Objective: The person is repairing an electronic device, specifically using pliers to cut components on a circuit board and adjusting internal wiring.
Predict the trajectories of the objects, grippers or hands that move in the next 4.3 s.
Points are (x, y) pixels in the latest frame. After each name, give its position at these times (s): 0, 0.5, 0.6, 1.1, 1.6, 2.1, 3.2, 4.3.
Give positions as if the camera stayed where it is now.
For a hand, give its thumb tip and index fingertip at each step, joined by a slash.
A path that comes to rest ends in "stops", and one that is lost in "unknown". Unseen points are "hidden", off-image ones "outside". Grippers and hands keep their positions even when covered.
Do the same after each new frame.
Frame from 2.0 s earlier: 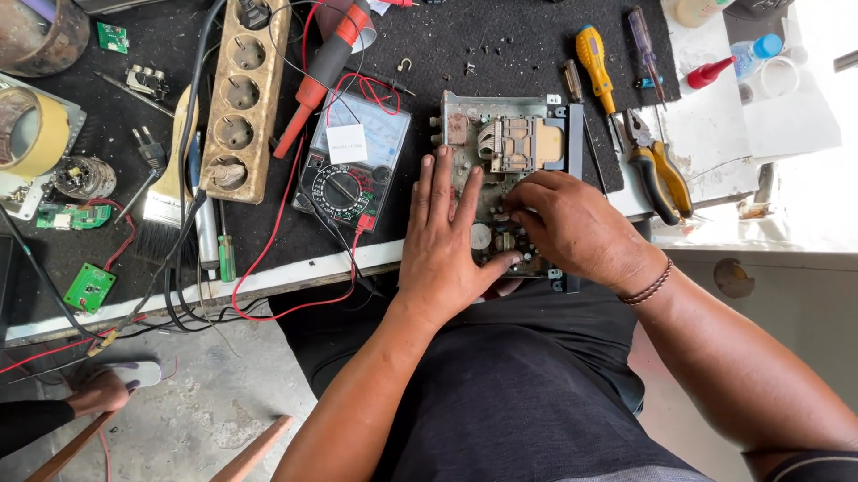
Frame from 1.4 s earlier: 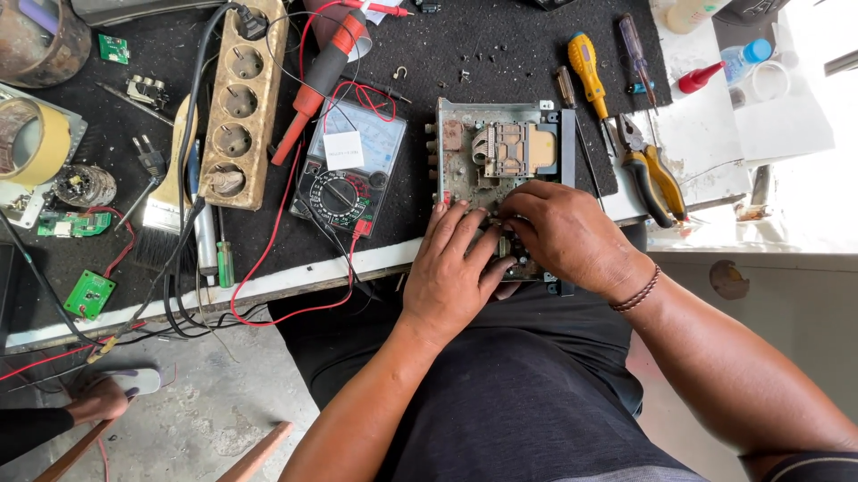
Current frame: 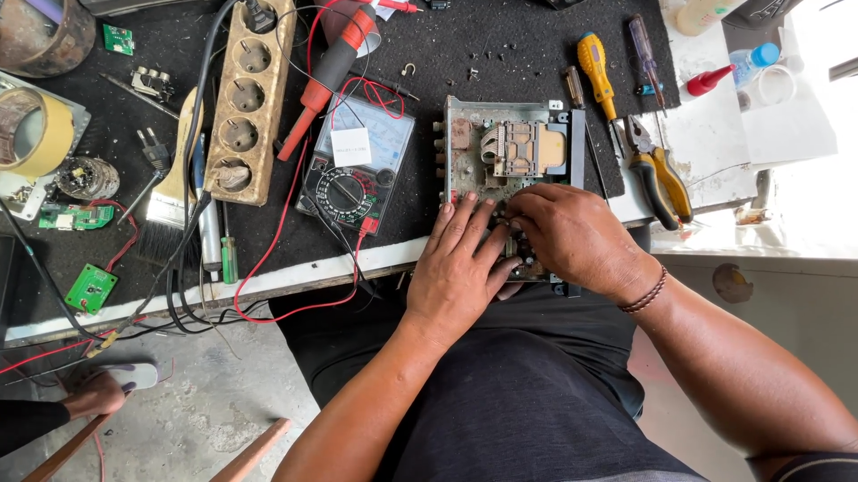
left hand: (521, 258)/(506, 226) (521, 257)/(499, 214) (521, 256)/(499, 209) (522, 257)/(497, 202) (520, 262)/(490, 192) (518, 263)/(491, 199) (515, 261)/(489, 207) (515, 263)/(489, 208)
right hand: (517, 215)/(510, 209) (517, 214)/(510, 208) (514, 219)/(510, 212) (508, 234)/(512, 220) (508, 230)/(513, 218) (506, 226)/(509, 217) stops

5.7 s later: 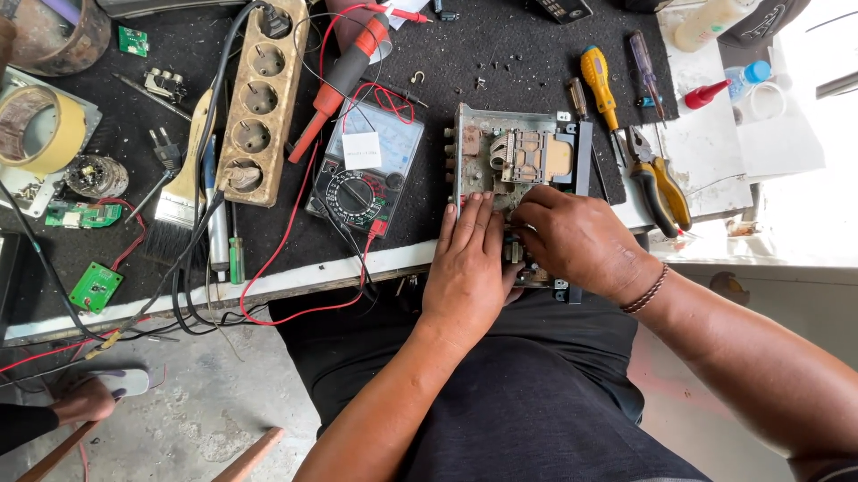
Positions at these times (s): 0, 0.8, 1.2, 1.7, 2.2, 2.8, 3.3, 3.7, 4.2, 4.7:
left hand: (521, 266)/(499, 213) (520, 265)/(498, 212) (526, 253)/(509, 206) (507, 227)/(508, 222) (508, 223)/(510, 229) (513, 226)/(522, 224) stops
right hand: (524, 231)/(520, 222) (524, 226)/(517, 216) (550, 225)/(539, 200) (605, 240)/(624, 192) (592, 256)/(609, 211) (589, 255)/(605, 210) (539, 256)/(553, 202) (517, 265)/(534, 196) stops

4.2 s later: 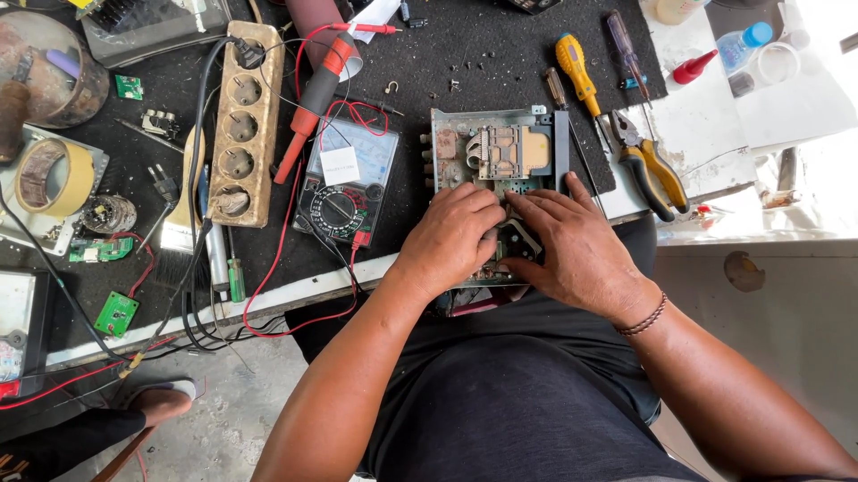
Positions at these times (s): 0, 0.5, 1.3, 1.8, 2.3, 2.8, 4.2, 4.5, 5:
left hand: (496, 231)/(496, 227) (496, 230)/(498, 226) (495, 231)/(500, 226) (490, 221)/(506, 207) (479, 261)/(475, 190) (490, 274)/(471, 183) (496, 274)/(472, 181) (512, 276)/(478, 165) (516, 281)/(485, 168)
right hand: (500, 264)/(506, 197) (499, 263)/(507, 197) (501, 264)/(510, 193) (505, 262)/(507, 197) (500, 240)/(496, 224) (502, 231)/(501, 229) (500, 233)/(495, 225) stops

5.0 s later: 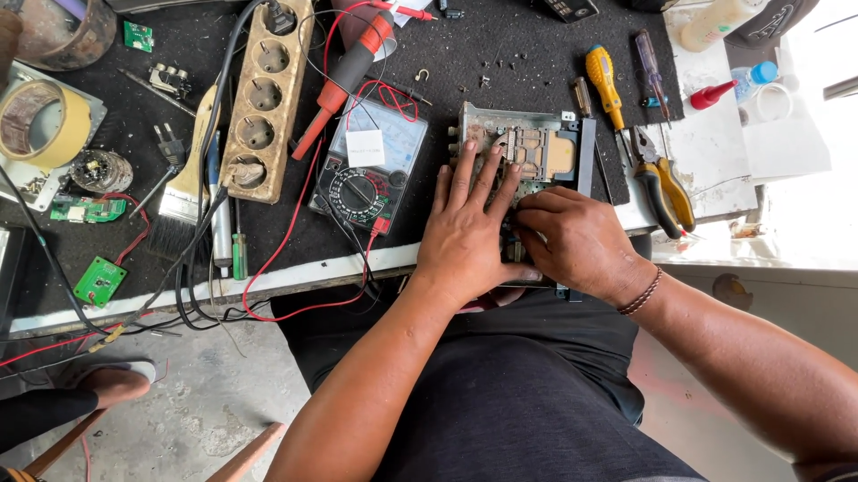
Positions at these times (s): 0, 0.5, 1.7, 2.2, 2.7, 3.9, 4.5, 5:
cream wire bundle with white connector: hidden hidden (597, 256) (554, 248) stops
left hand: (535, 281)/(519, 166) (537, 282)/(518, 167) (536, 252)/(522, 161) (511, 233)/(518, 166) (503, 222)/(515, 166) (502, 240)/(510, 160) stops
right hand: (523, 230)/(514, 220) (525, 227)/(514, 218) (612, 263)/(620, 249) (587, 201)/(569, 187) (544, 208)/(539, 195) (545, 225)/(532, 213) (528, 203)/(543, 214) (522, 206)/(542, 226)

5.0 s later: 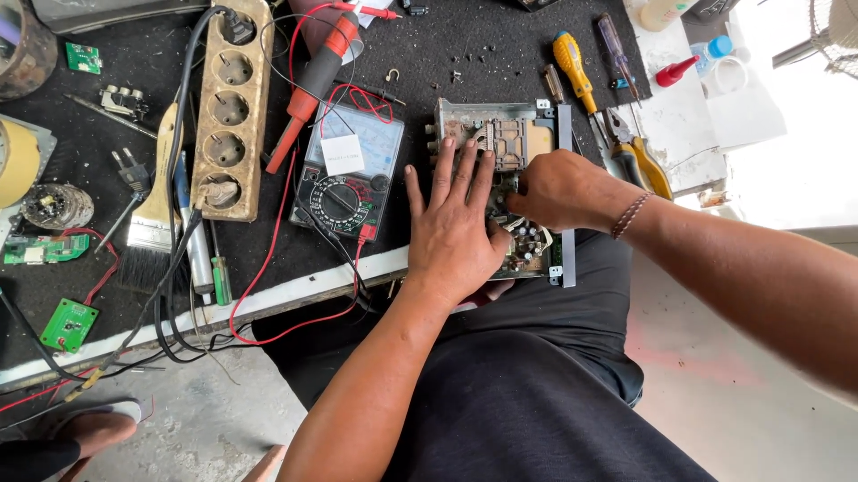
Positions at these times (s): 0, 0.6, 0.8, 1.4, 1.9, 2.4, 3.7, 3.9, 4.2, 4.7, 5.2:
black front panel with green circuit board and metal module: (564, 134) (564, 134) (564, 134) (564, 134) (564, 134) (564, 134) (564, 134) (564, 134) (564, 134) (566, 194) (569, 193)
left hand: (492, 230)/(489, 153) (497, 223)/(496, 171) (494, 223)/(488, 150) (492, 223)/(470, 121) (494, 225)/(461, 127) (503, 222)/(462, 128) (503, 220)/(462, 130) (503, 219)/(461, 131) (501, 219)/(462, 130) (508, 217)/(471, 125) (496, 204)/(469, 139)
right hand: (508, 196)/(529, 214) (509, 200)/(531, 217) (507, 200)/(533, 222) (505, 201)/(537, 221) (507, 200)/(535, 218) (507, 200)/(536, 217) (515, 201)/(530, 218) (519, 195)/(533, 218) (518, 191)/(523, 188) (558, 210)/(579, 178) (563, 202)/(579, 178)

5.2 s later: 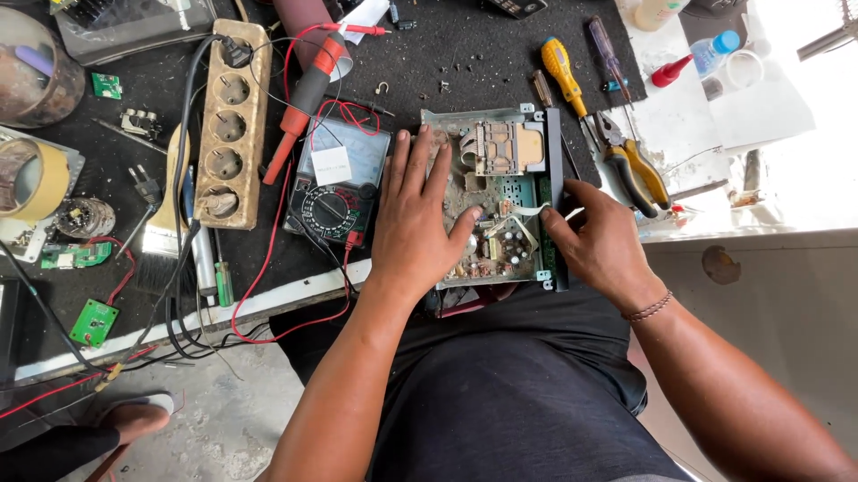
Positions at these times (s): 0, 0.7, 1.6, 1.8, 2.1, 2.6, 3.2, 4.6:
black front panel with green circuit board and metal module: (556, 198) (578, 191) (593, 178) (611, 173) (620, 170) (575, 176) (565, 181) (566, 183)
left hand: (474, 211)/(446, 149) (440, 215)/(438, 160) (447, 212)/(437, 160) (447, 212)/(437, 160) (448, 210)/(437, 157) (447, 212)/(438, 159) (448, 211)/(439, 158) (434, 290)/(419, 256)
right hand: (546, 208)/(564, 183) (579, 199)/(589, 166) (597, 183)/(610, 151) (617, 181)/(630, 147) (621, 174)/(634, 144) (577, 184)/(589, 150) (558, 194)/(584, 153) (604, 307)/(597, 287)

